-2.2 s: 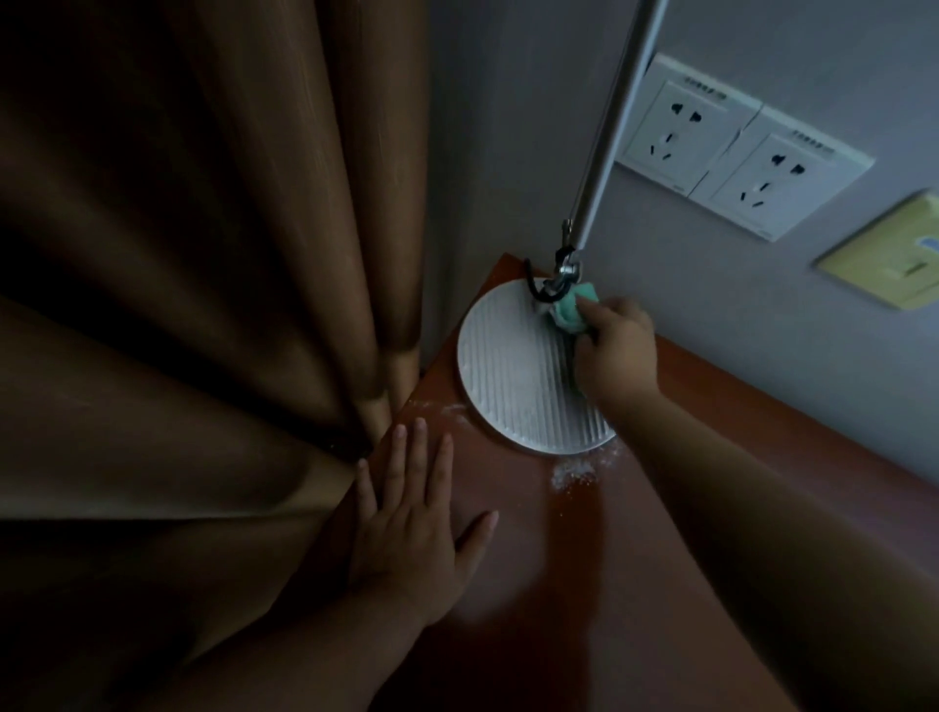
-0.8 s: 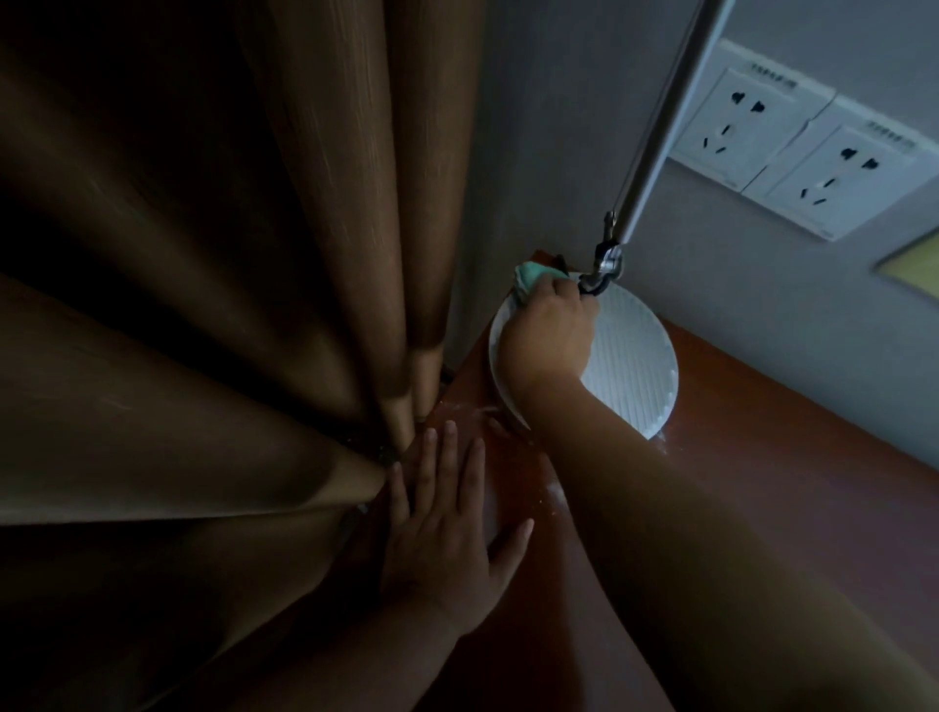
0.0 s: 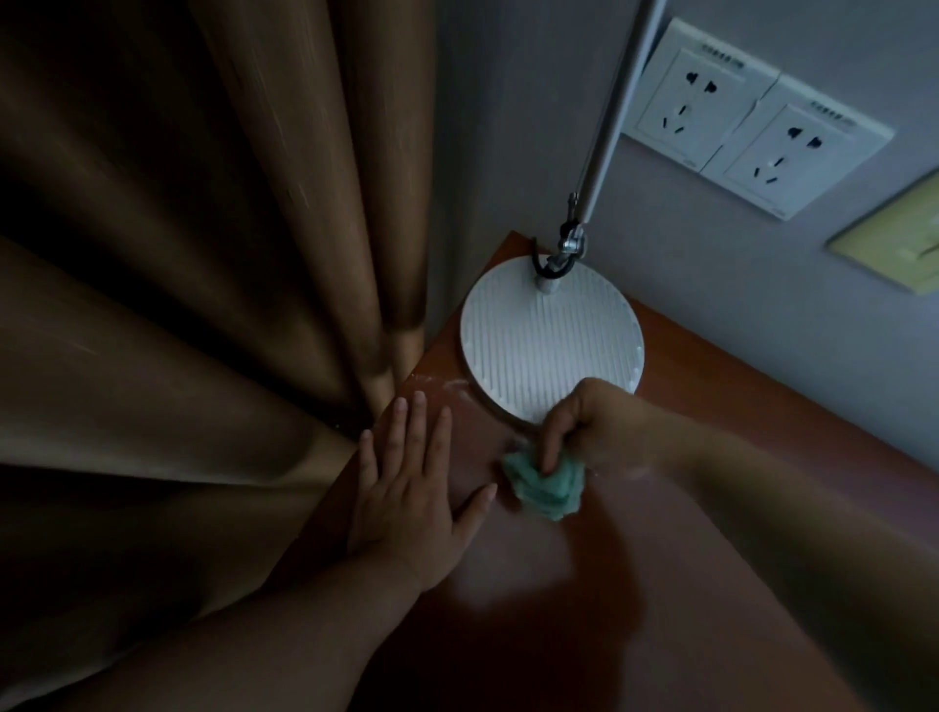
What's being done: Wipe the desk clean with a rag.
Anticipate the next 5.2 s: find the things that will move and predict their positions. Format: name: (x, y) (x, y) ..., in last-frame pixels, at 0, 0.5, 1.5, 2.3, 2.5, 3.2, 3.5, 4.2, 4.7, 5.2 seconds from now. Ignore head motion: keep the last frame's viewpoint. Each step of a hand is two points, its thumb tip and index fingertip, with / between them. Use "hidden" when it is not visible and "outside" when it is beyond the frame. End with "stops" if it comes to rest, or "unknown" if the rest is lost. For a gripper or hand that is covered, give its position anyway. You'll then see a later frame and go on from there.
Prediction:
green rag: (544, 482) (493, 246) (489, 283) (501, 305) (524, 304) (576, 311) (597, 352) (698, 320) (662, 341) (643, 404)
right hand: (578, 451)/(540, 477) (505, 266)/(503, 240) (501, 307)/(503, 271) (534, 311)/(517, 278) (543, 314)/(534, 270) (580, 322)/(571, 293) (617, 348)/(594, 331) (705, 334)/(691, 319) (671, 371)/(653, 338) (642, 430)/(641, 387)

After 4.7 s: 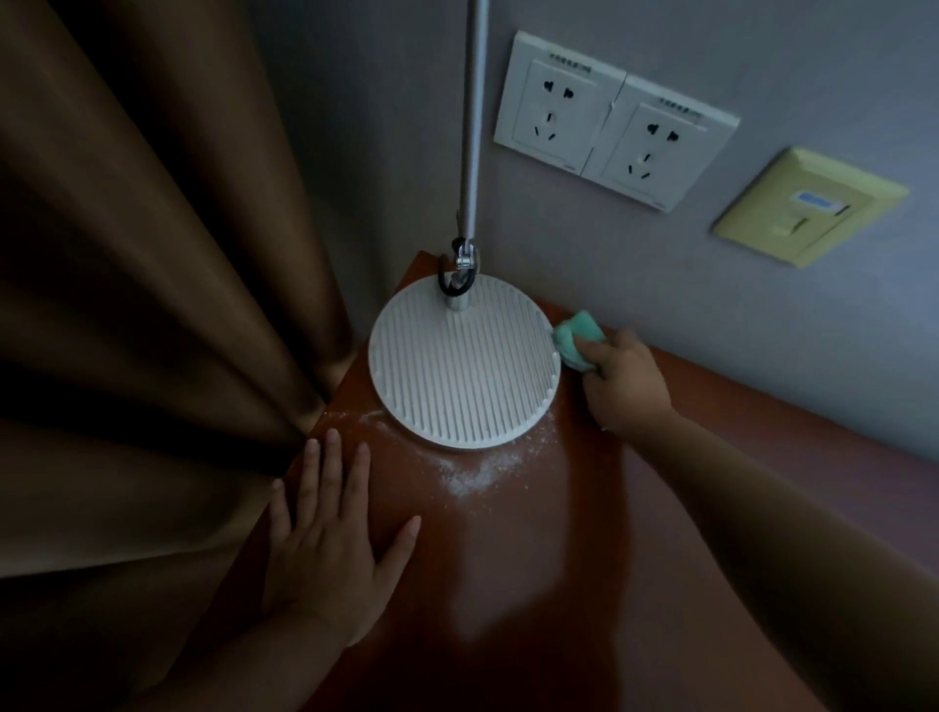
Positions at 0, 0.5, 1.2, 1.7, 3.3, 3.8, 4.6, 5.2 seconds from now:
green rag: (578, 341) (566, 407) (596, 361) (558, 339) hidden (395, 371) (406, 402) (533, 352)
silver desk lamp with round base: (464, 360) (464, 360) (458, 326) (454, 292) (456, 292) (456, 292) (456, 291) (443, 288)
left hand: (410, 504)/(353, 450) (401, 514)/(355, 436) (471, 363)/(444, 295) (467, 329)/(441, 265) (469, 285)/(441, 270) (467, 286)/(442, 272) (473, 290)/(443, 267) (444, 348)/(434, 260)
right hand: (587, 370)/(571, 338) (567, 433)/(563, 390) (614, 384)/(605, 348) (569, 357)/(552, 322) unknown

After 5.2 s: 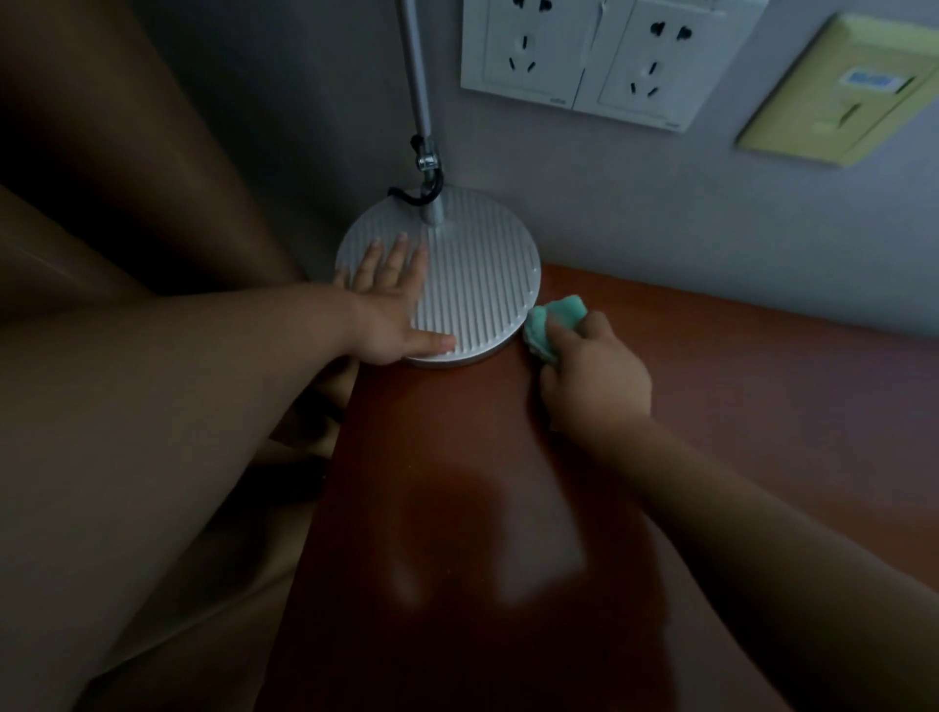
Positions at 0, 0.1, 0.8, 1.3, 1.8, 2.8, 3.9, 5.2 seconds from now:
green rag: (553, 324) (537, 337) (302, 451) (553, 270) (649, 326) (577, 465) (309, 568) outside
silver desk lamp with round base: (439, 273) (436, 272) (435, 268) (430, 272) (474, 313) (474, 331) stops
left hand: (454, 341)/(422, 242) (451, 339)/(419, 241) (445, 340)/(421, 238) (435, 344)/(418, 237) (514, 385)/(467, 284) (422, 513)/(364, 439) (313, 697)/(231, 610) outside
right hand: (546, 354)/(546, 308) (526, 367)/(530, 321) (327, 476)/(300, 442) (559, 265)/(541, 240) (655, 351)/(653, 314) (570, 523)/(584, 466) (326, 569)/(303, 526) outside

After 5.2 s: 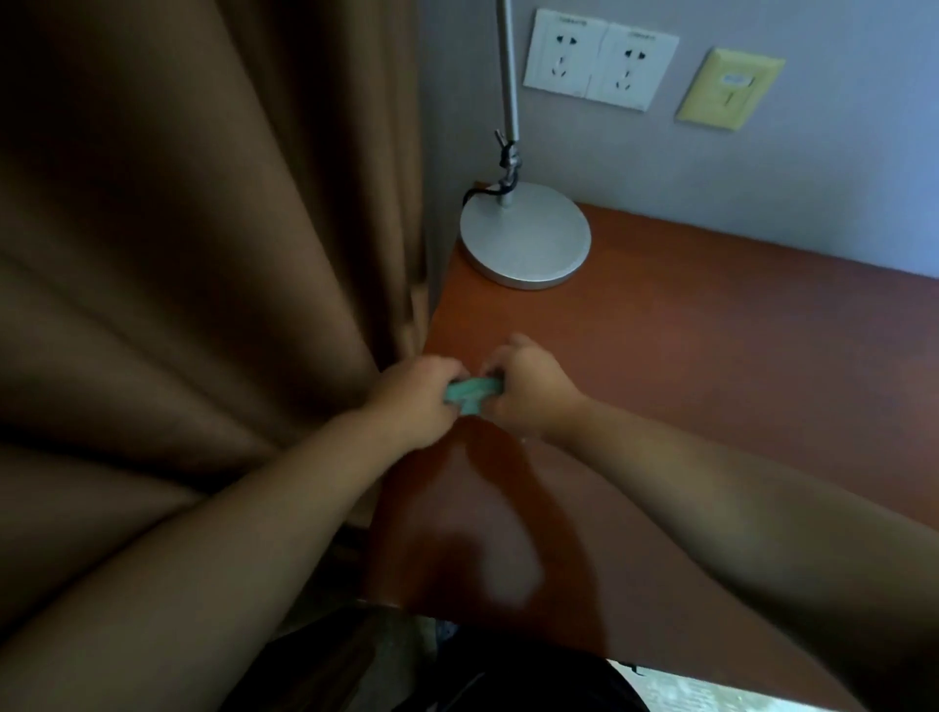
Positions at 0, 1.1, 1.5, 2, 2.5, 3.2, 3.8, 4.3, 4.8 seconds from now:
green rag: (472, 393) (489, 447) outside (580, 632) (591, 547) (634, 334) (666, 227) (688, 302) (703, 533)
left hand: (456, 398)/(466, 376) (469, 445)/(477, 431) outside (536, 645)/(559, 579) (556, 552)/(561, 506) (614, 316)/(609, 317) (644, 206)/(636, 211) (657, 284)/(653, 290) (672, 529)/(680, 501)
right hand: (479, 401)/(481, 377) (516, 465)/(490, 425) outside/(531, 696) (636, 668)/(596, 595) (626, 612)/(618, 565) (651, 337)/(644, 317) (667, 229)/(664, 211) (707, 296)/(690, 288) (751, 554)/(712, 512)

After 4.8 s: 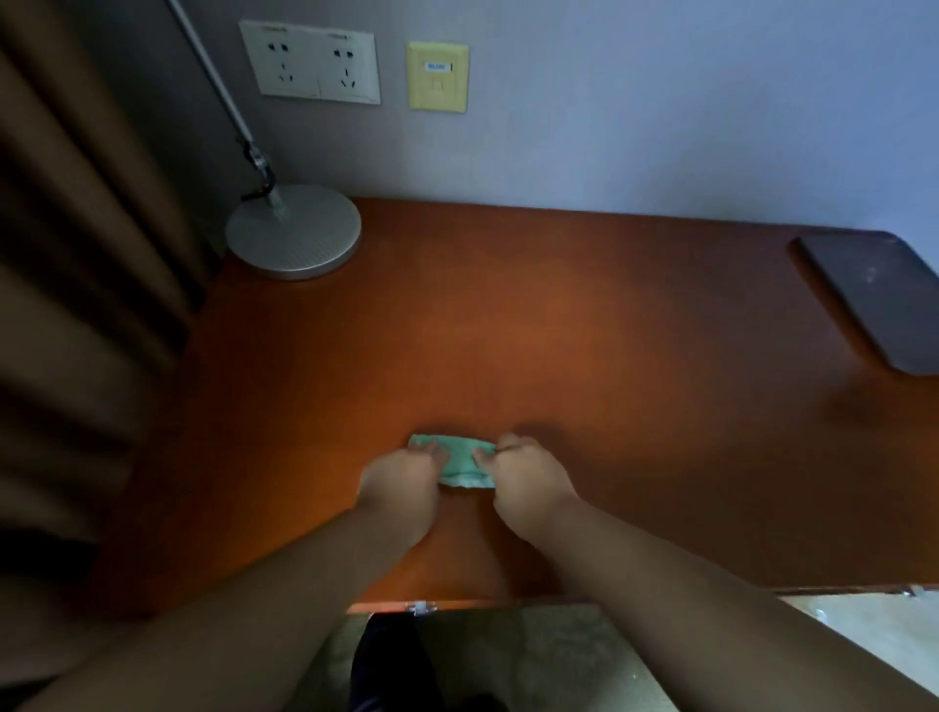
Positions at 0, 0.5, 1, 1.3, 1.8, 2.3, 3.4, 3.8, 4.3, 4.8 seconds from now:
green rag: (461, 461) (507, 588) (534, 513) (509, 373) (497, 222) (542, 243) (648, 577) (625, 467) (572, 256) (585, 213)
left hand: (427, 463)/(444, 439) (458, 599)/(473, 584) (487, 522)/(498, 490) (474, 370)/(485, 365) (473, 211)/(474, 211) (518, 234)/(517, 239) (607, 608)/(613, 551) (594, 495)/(598, 445) (552, 256)/(558, 238) (566, 212)/(564, 198)
right hand: (495, 468)/(472, 442) (568, 605)/(514, 549) (566, 514)/(534, 480) (536, 368)/(511, 345) (514, 223)/(499, 206) (553, 242)/(553, 240) (678, 581)/(650, 534) (664, 469)/(628, 430) (595, 259)/(577, 236) (603, 221)/(588, 198)

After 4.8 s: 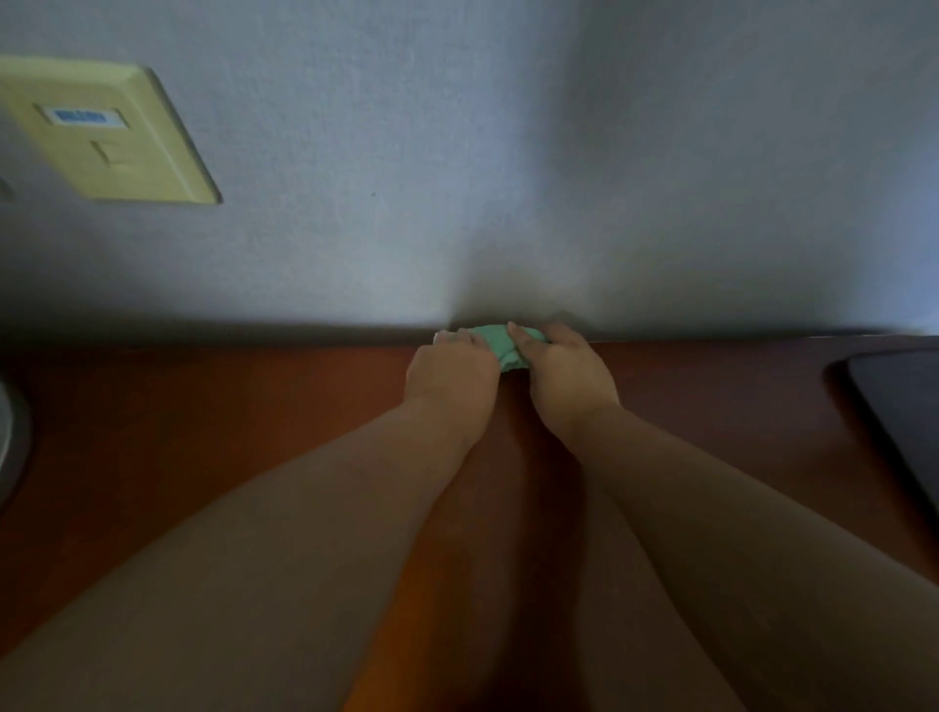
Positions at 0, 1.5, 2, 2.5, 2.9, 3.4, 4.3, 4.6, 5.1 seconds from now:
green rag: (502, 346) outside outside (609, 343) (626, 362) (785, 676) outside outside (769, 427)
left hand: (464, 357)/(466, 320) outside outside/(668, 669) (567, 354)/(573, 340) (593, 380)/(601, 344) outside/(735, 628) outside outside (733, 435)/(720, 410)
right hand: (535, 360)/(509, 312) outside outside/(723, 645) (645, 348)/(610, 311) (667, 364)/(631, 340) (861, 682)/(788, 640) outside outside (805, 422)/(764, 396)

